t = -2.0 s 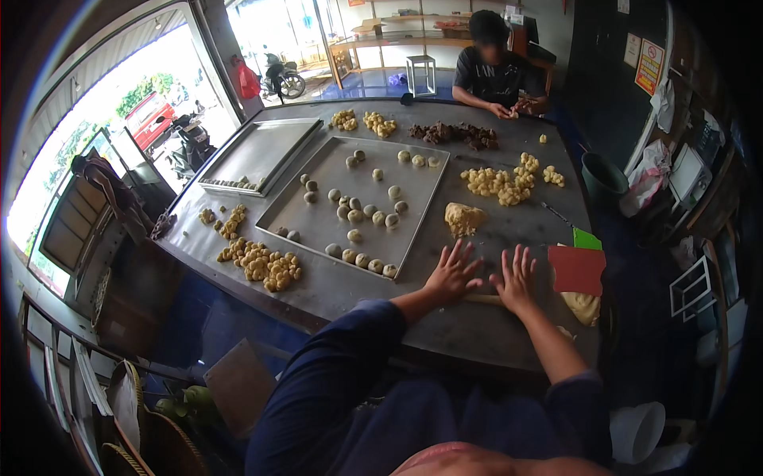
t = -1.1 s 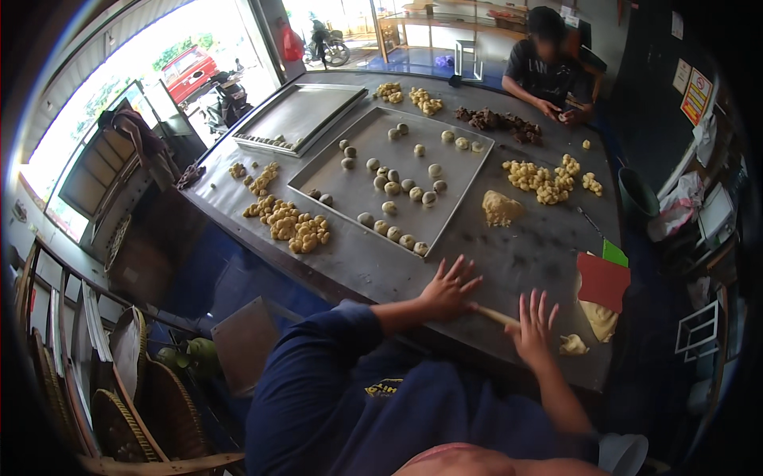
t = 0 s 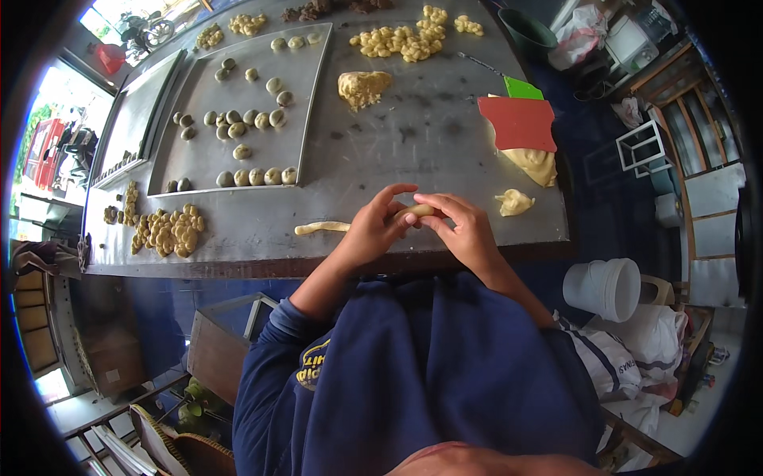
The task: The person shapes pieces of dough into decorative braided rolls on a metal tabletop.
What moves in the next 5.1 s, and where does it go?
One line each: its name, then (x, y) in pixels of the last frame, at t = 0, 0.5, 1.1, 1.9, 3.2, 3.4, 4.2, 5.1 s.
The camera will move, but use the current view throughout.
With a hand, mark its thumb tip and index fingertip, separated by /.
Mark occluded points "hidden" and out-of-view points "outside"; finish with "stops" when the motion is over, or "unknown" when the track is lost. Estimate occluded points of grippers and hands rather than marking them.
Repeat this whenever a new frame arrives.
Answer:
long yellow dough rope: (358, 224) (341, 227) (341, 229) (342, 227) (345, 233) (347, 232) (347, 232) (375, 222)
left hand: (418, 220)/(412, 190) (395, 205)/(388, 193) (403, 217)/(405, 197) (394, 217)/(396, 198) (401, 228)/(405, 202) (403, 220)/(405, 208) (407, 229)/(414, 213) (396, 222)/(398, 203)
right hand: (425, 216)/(423, 197) (439, 214)/(428, 207) (407, 227)/(401, 209) (430, 209)/(430, 189) (411, 229)/(410, 210) (414, 226)/(414, 221) (416, 235)/(411, 216) (436, 234)/(435, 215)

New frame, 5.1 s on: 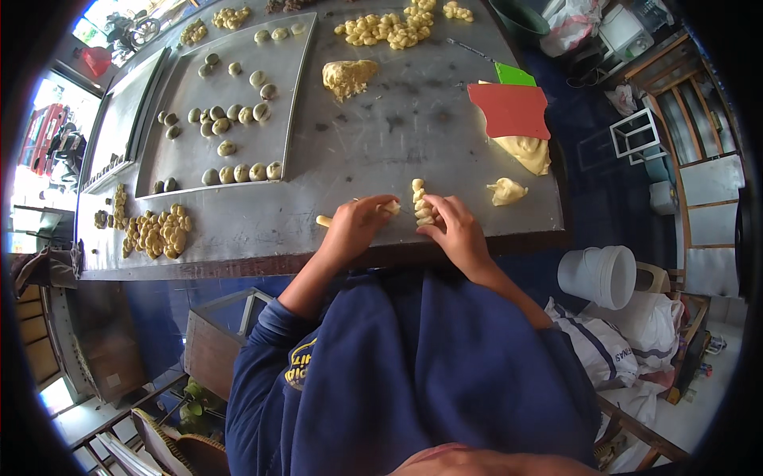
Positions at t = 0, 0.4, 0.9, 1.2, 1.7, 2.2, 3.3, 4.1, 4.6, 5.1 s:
long yellow dough rope: (364, 214) (371, 217) (372, 205) (372, 220) (374, 199) (386, 215) (394, 204) (376, 198) (400, 208) (355, 205)
left hand: (384, 214)/(387, 194) (395, 213)/(395, 200) (371, 207)/(367, 190) (396, 222)/(401, 206) (378, 208)/(375, 191) (396, 224)/(403, 203) (396, 205)/(396, 179) (379, 202)/(381, 189) (405, 213)/(410, 196) (356, 207)/(355, 194)
right hand: (426, 225)/(425, 205) (405, 220)/(405, 212) (431, 232)/(426, 213) (410, 227)/(410, 204) (439, 214)/(431, 211) (419, 228)/(420, 212) (407, 211)/(398, 193) (438, 198)/(435, 182) (417, 213)/(415, 202) (455, 204)/(449, 189)

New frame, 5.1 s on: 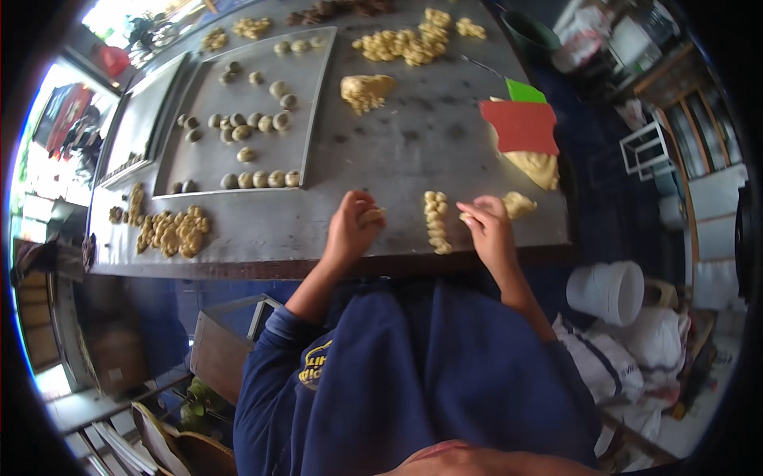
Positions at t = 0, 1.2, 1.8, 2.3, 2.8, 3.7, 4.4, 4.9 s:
long yellow dough rope: (372, 215) (386, 220) (409, 234) hidden hidden hidden hidden hidden
small yellow dough lump: (519, 205) (519, 205) (519, 205) (519, 205) (508, 203) (475, 219) (521, 222) (520, 222)
short yellow dough strip: hidden hidden hidden hidden hidden (356, 201) (396, 152) (378, 225)
left hand: (373, 217)/(372, 204) (391, 221)/(389, 209) (416, 237)/(421, 209) (385, 226)/(391, 226) (388, 222)/(392, 215) (365, 199)/(356, 193) (410, 130)/(397, 100) (414, 250)/(402, 206)
right hand: (468, 218)/(463, 203) (452, 229)/(453, 219) (421, 241)/(424, 233) (455, 236)/(455, 228) (502, 219)/(507, 195) (476, 218)/(475, 209) (512, 223)/(531, 202) (510, 225)/(528, 203)

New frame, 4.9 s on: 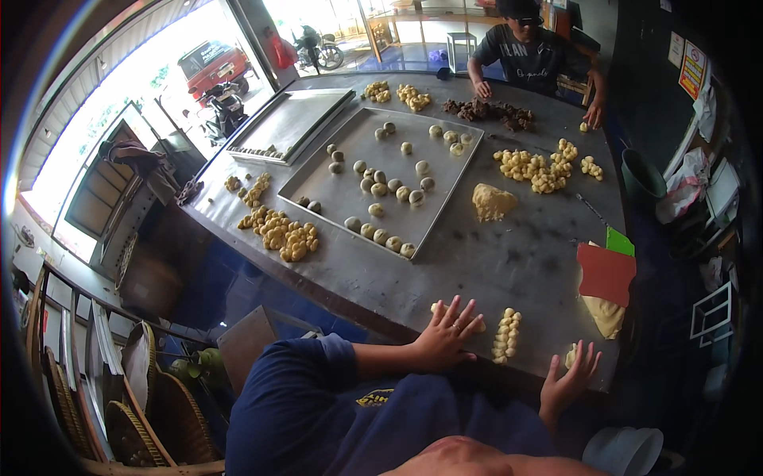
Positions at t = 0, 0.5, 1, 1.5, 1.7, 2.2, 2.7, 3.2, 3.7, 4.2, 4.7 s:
short yellow dough strip: (455, 318) (475, 267) (472, 328) (469, 318) (461, 304) (471, 318) (486, 336) (468, 307) (486, 326) (465, 302) (490, 325)
left hand: (475, 351)/(482, 310) (515, 263)/(512, 232) (481, 330)/(496, 308) (478, 319)/(480, 314) (465, 309)/(466, 297) (469, 326)/(478, 309) (489, 341)/(502, 323) (474, 312)/(472, 304) (486, 327)/(497, 313) (472, 310)/(472, 300) (486, 332)/(498, 320)
right hand: (563, 357)/(585, 342) (565, 356)/(585, 342) (515, 349)/(518, 333) (499, 341)/(501, 337) (543, 334)/(542, 327) (514, 361)/(521, 356) (493, 345)/(497, 336) (534, 318)/(536, 311) (496, 333)/(497, 319) (529, 328)/(530, 321) (504, 333)/(507, 319)

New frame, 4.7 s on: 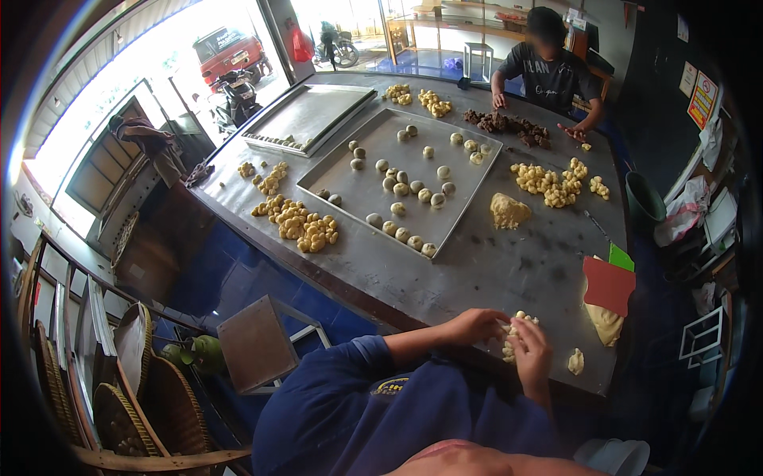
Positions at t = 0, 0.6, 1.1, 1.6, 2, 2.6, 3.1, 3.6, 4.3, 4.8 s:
small yellow dough lump: (576, 362) (576, 362) (576, 362) (576, 362) (576, 362) (576, 362) (576, 362) (576, 362) (575, 359) (474, 303)
short yellow dough strip: (501, 327) (485, 307) (503, 334) (482, 308) (498, 329) (485, 312) (490, 333) (513, 352) hidden hidden
left hand: (497, 333)/(508, 322) (488, 317)/(488, 311) (504, 339)/(516, 325) (484, 313)/(486, 305) (497, 334)/(508, 324) (490, 320)/(493, 314) (487, 337)/(497, 322) (492, 335)/(500, 324) (478, 324)/(479, 322) (470, 315)/(476, 298)
right hand: (514, 335)/(518, 322) (538, 336)/(542, 327) (510, 342)/(513, 332) (543, 342)/(549, 334) (528, 346)/(532, 336) (534, 345)/(533, 340) (522, 357)/(529, 345) (515, 355)/(517, 350) (572, 366)/(584, 355) (502, 345)/(515, 324)

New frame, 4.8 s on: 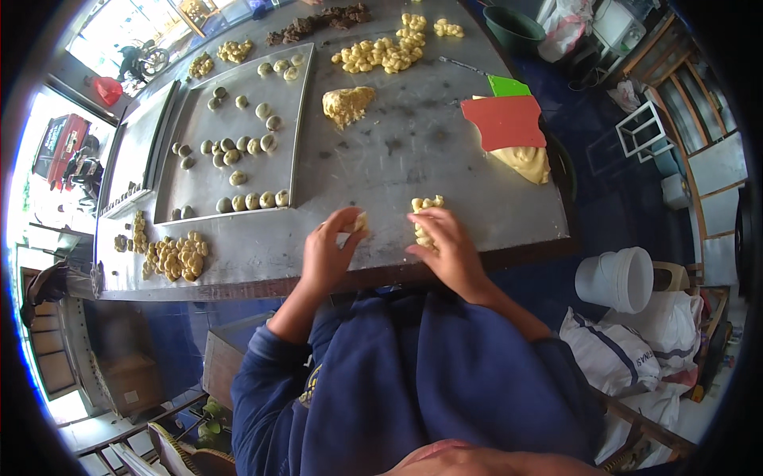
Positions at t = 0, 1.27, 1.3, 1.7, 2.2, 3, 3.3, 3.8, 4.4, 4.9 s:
small yellow dough lump: (360, 223) (391, 218) (391, 224) (401, 245) (365, 235) (408, 242) (379, 230) (405, 236) (377, 229) (414, 247)
left hand: (364, 236)/(360, 215) (390, 233)/(392, 210) (393, 235)/(394, 210) (410, 246)/(412, 228) (378, 236)/(368, 224) (406, 238)/(409, 225) (392, 230)/(389, 222) (405, 239)/(409, 219) (384, 229)/(380, 220) (410, 250)/(412, 220)
right hand: (415, 248)/(415, 220) (448, 236)/(445, 219) (440, 239)/(434, 219) (414, 250)/(412, 240) (454, 201)/(451, 192) (419, 239)/(419, 232) (454, 210)/(452, 204) (429, 236)/(421, 221) (470, 217)/(468, 203) (422, 252)/(417, 234)

